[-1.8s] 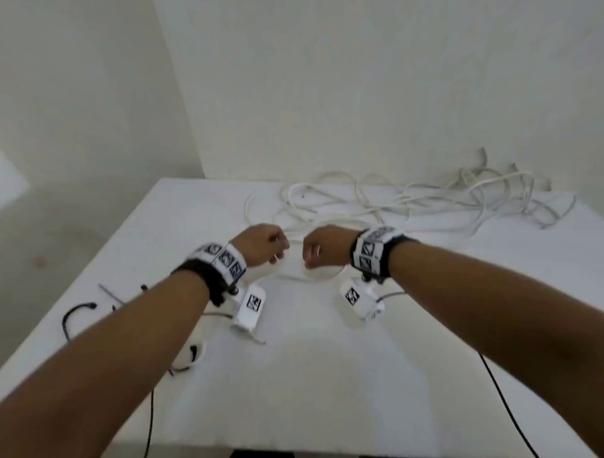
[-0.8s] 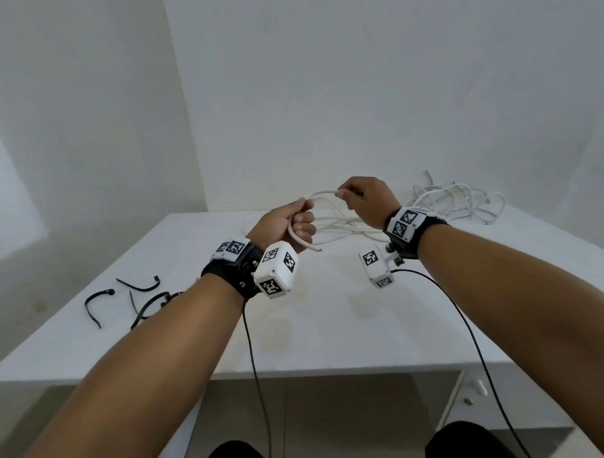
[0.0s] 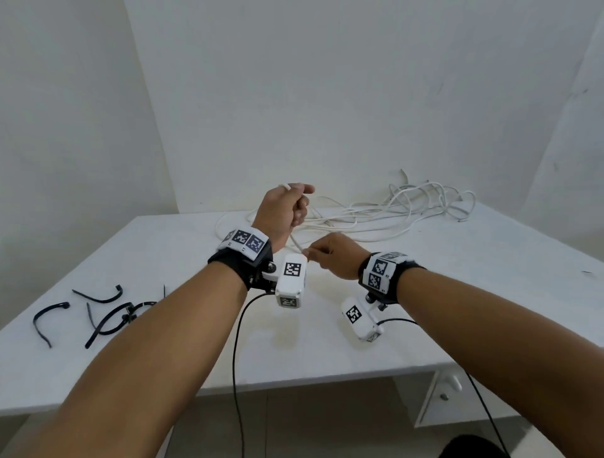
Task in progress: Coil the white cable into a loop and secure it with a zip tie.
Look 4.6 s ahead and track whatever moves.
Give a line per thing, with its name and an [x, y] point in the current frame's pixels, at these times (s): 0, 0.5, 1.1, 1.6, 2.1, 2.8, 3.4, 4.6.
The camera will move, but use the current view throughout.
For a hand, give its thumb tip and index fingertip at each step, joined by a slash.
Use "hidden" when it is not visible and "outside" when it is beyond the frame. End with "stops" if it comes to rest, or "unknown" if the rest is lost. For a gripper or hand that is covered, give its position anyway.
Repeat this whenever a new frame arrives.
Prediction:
white cable: [298, 245] [301, 254] [313, 211] [310, 231] [292, 263] [313, 226] [307, 195] [306, 242]
left hand: [298, 187]/[311, 195] [297, 224]/[288, 241] [293, 226]/[274, 250] [297, 184]/[296, 210] [295, 213]/[290, 236] [308, 217]/[295, 247] [306, 170]/[305, 206] [304, 229]/[297, 252]
right hand: [302, 249]/[308, 270] [309, 256]/[309, 262] [333, 195]/[339, 195] [303, 233]/[307, 252] [300, 262]/[301, 266] [323, 220]/[324, 218] [311, 208]/[321, 234] [310, 241]/[311, 239]

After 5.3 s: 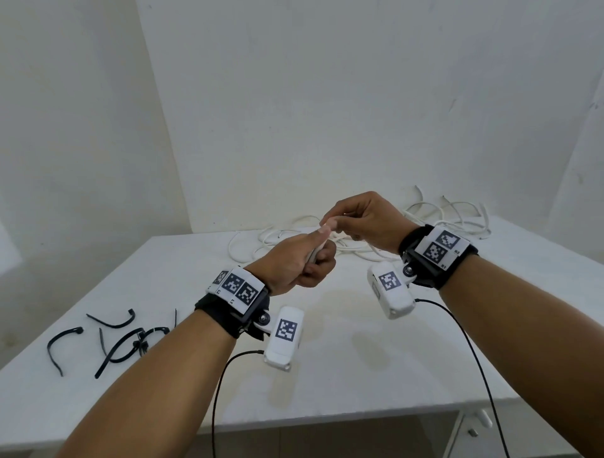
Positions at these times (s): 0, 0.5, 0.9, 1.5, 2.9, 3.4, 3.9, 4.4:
white cable: [318, 249] [317, 225] [303, 278] [316, 257] [313, 262] [330, 265] [335, 248] [336, 257]
left hand: [327, 224]/[318, 256] [321, 197]/[320, 229] [310, 198]/[308, 229] [319, 240]/[321, 263] [309, 196]/[316, 223] [331, 252]/[320, 276] [322, 259]/[298, 265] [332, 221]/[312, 247]
right hand: [323, 223]/[323, 225] [322, 241]/[333, 270] [301, 283]/[310, 293] [322, 252]/[324, 248] [315, 270]/[322, 279] [333, 271]/[340, 268] [355, 248]/[370, 251] [336, 239]/[351, 260]

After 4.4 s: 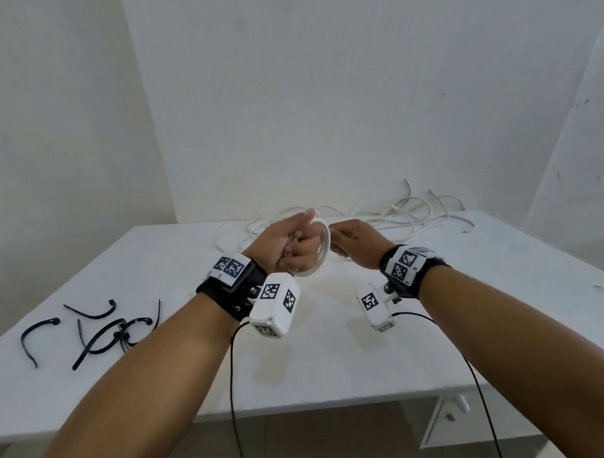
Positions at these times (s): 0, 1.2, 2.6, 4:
white cable: [323, 247] [307, 248] [323, 248] [315, 249]
left hand: [319, 210]/[299, 237] [313, 240]/[299, 268] [334, 261]/[321, 263] [314, 244]/[298, 256]
right hand: [323, 230]/[338, 250] [319, 266]/[325, 269] [327, 237]/[328, 234] [325, 264]/[329, 269]

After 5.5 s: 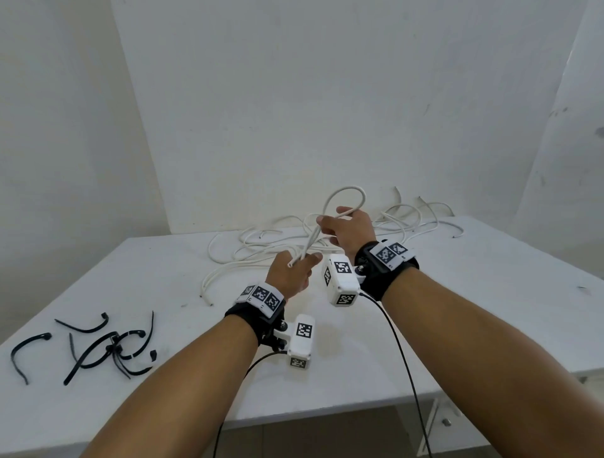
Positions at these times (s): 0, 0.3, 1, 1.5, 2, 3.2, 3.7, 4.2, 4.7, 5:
white cable: [312, 238] [312, 235] [300, 244] [282, 232] [274, 233] [302, 272] [306, 268] [305, 267] [299, 251] [298, 243]
left hand: [318, 256]/[308, 265] [304, 253]/[297, 264] [265, 249]/[257, 266] [266, 198]/[272, 224] [280, 213]/[279, 234] [304, 260]/[292, 268] [305, 252]/[291, 263] [293, 233]/[296, 257] [281, 218]/[276, 244] [272, 207]/[281, 233]
right hand: [320, 217]/[336, 212] [334, 218]/[345, 206] [365, 230]/[362, 245] [348, 262]/[342, 272] [306, 295]/[305, 311] [297, 250]/[309, 243] [308, 264]/[302, 261] [311, 265]/[302, 258] [314, 248]/[308, 239] [319, 245]/[320, 258]

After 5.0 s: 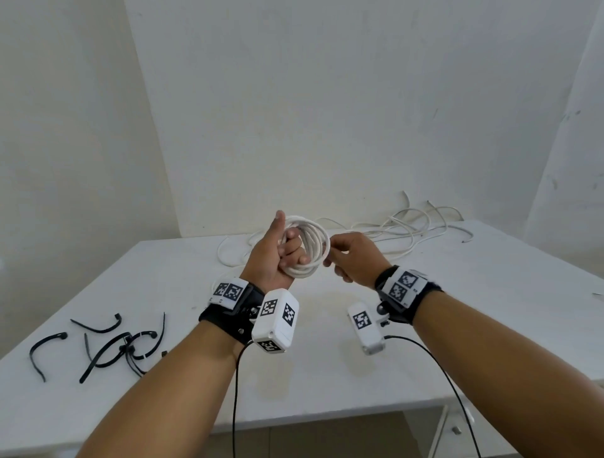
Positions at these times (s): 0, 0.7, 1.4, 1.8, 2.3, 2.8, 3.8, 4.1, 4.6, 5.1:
white cable: [307, 246] [286, 220] [307, 270] [307, 245] [300, 238] [227, 252] [125, 286] [194, 270] [292, 259] [300, 269]
white zip tie: hidden hidden hidden hidden hidden hidden [175, 331] [231, 291] [308, 239] [301, 245]
left hand: [281, 211]/[290, 237] [303, 217]/[294, 232] [297, 208]/[310, 260] [289, 201]/[303, 233] [290, 219]/[297, 227] [210, 219]/[221, 230] [106, 258]/[115, 263] [179, 244]/[188, 250] [280, 232]/[288, 240] [292, 242]/[296, 252]
right hand: [327, 249]/[327, 262] [303, 263]/[308, 270] [298, 259]/[306, 243] [315, 211]/[316, 219] [308, 205]/[297, 205] [237, 227]/[239, 234] [185, 331]/[190, 332] [241, 285]/[255, 292] [303, 245]/[309, 239] [295, 250]/[300, 253]

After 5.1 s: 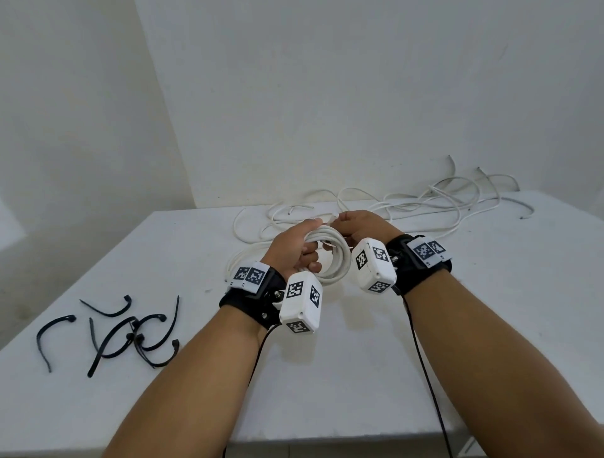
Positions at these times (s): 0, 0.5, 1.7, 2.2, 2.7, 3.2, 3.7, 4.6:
white cable: [328, 254] [320, 251] [317, 260] [316, 257] [307, 254] [305, 253] [303, 248] [299, 237]
white zip tie: [329, 224] [310, 248] [314, 234] [318, 226] [306, 227] [306, 229] [307, 230] [311, 230]
left hand: [319, 221]/[324, 234] [306, 221]/[310, 234] [311, 231]/[316, 238] [310, 228]/[311, 234] [296, 224]/[297, 230] [301, 222]/[302, 230] [303, 223]/[302, 229] [308, 230]/[307, 228]
right hand: [323, 230]/[328, 233] [318, 235]/[314, 226] [320, 233]/[317, 230] [318, 224]/[328, 216] [314, 227]/[314, 223] stops

